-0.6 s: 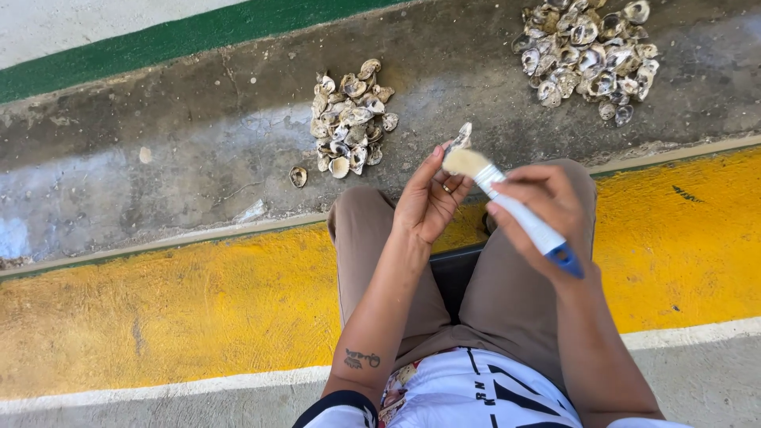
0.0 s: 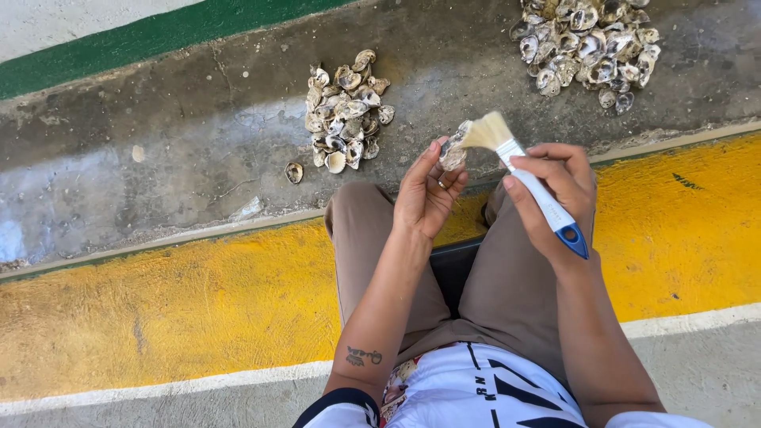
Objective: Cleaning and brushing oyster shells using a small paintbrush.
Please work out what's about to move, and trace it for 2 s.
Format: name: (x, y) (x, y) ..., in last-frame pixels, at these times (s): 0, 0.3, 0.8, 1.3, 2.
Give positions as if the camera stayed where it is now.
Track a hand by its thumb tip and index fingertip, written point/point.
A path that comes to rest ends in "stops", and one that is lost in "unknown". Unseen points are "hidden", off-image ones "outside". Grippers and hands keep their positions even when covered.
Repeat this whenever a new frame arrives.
white paintbrush with blue tip: (528, 182) (501, 213) (496, 222) (493, 216) (515, 195)
right hand: (503, 183)/(512, 166) (481, 210)/(485, 194) (478, 216)/(484, 198) (476, 211)/(482, 195) (492, 194)/(497, 181)

